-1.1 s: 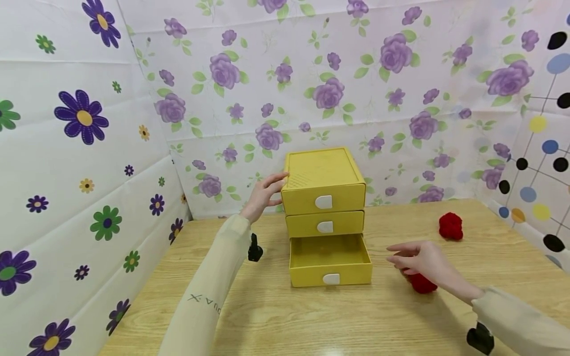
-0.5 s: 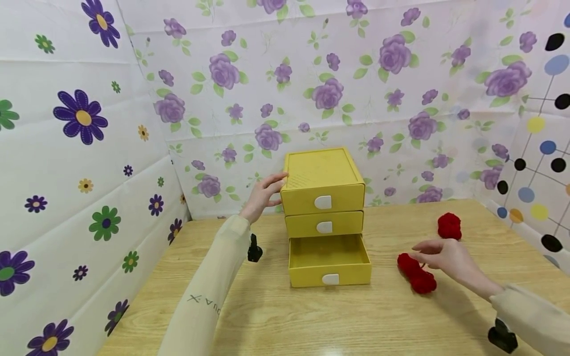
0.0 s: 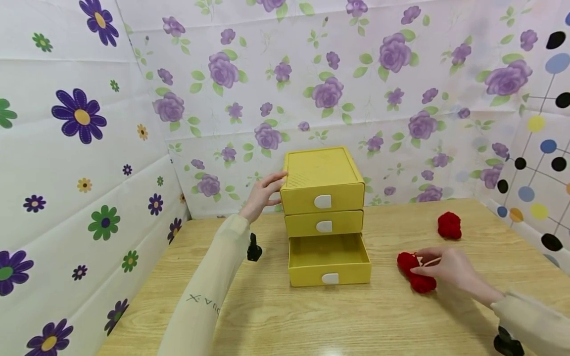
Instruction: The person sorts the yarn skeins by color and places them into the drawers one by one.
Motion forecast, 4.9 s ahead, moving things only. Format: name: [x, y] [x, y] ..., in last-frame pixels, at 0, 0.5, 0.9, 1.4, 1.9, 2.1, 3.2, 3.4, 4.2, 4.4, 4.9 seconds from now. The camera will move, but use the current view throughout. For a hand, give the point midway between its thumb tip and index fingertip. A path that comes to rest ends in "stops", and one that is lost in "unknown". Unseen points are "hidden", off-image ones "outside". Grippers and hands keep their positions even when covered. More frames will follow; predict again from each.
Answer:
red yarn skein: [416, 272] [414, 273] [413, 270] [407, 258] [396, 244] [387, 240] [332, 242] [323, 245] [314, 247] [313, 247] [319, 262]
right hand: [406, 260] [401, 264] [403, 263] [397, 251] [387, 240] [379, 237] [325, 239] [317, 242] [307, 245] stops

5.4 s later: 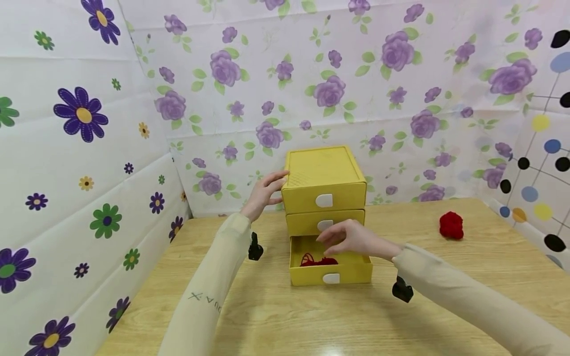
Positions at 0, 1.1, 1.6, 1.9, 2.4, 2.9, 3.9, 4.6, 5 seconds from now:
right hand: [317, 246] [361, 227] [392, 205] [407, 200] [430, 199] [439, 204] [443, 217] [445, 222] [448, 225]

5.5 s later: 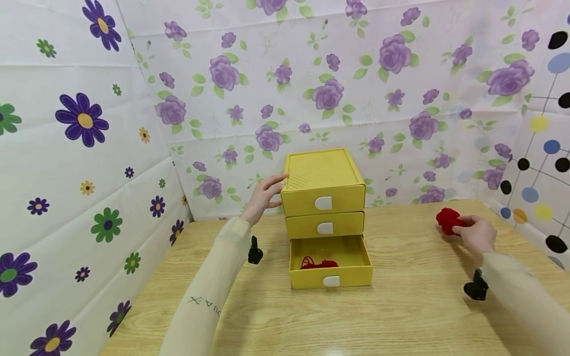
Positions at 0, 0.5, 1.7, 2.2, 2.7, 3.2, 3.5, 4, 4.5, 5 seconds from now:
red yarn skein: [450, 222] [445, 221] [412, 221] [399, 231] [383, 238] [363, 241] [352, 243] [347, 245] [342, 258] [342, 258]
right hand: [448, 223] [443, 222] [414, 219] [405, 227] [389, 233] [369, 237] [358, 239] [352, 241] [350, 242] [351, 235]

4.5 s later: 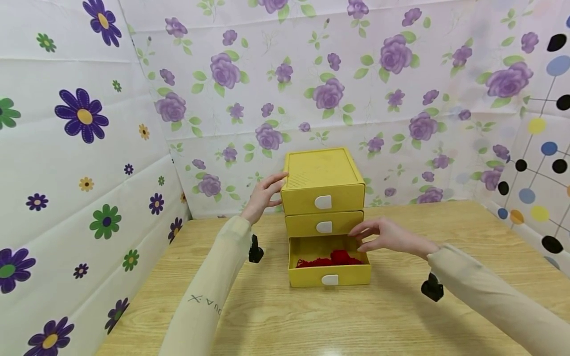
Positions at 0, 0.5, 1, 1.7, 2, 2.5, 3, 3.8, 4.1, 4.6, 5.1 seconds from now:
yellow drawer with white handle: [330, 266] [330, 266] [330, 266] [330, 266] [330, 266] [330, 266] [329, 265] [330, 263] [330, 260] [328, 254] [327, 249]
right hand: [349, 241] [350, 234] [350, 236] [340, 254] [337, 262] [335, 272] [331, 275] [332, 271] [332, 266] [329, 257] [327, 248]

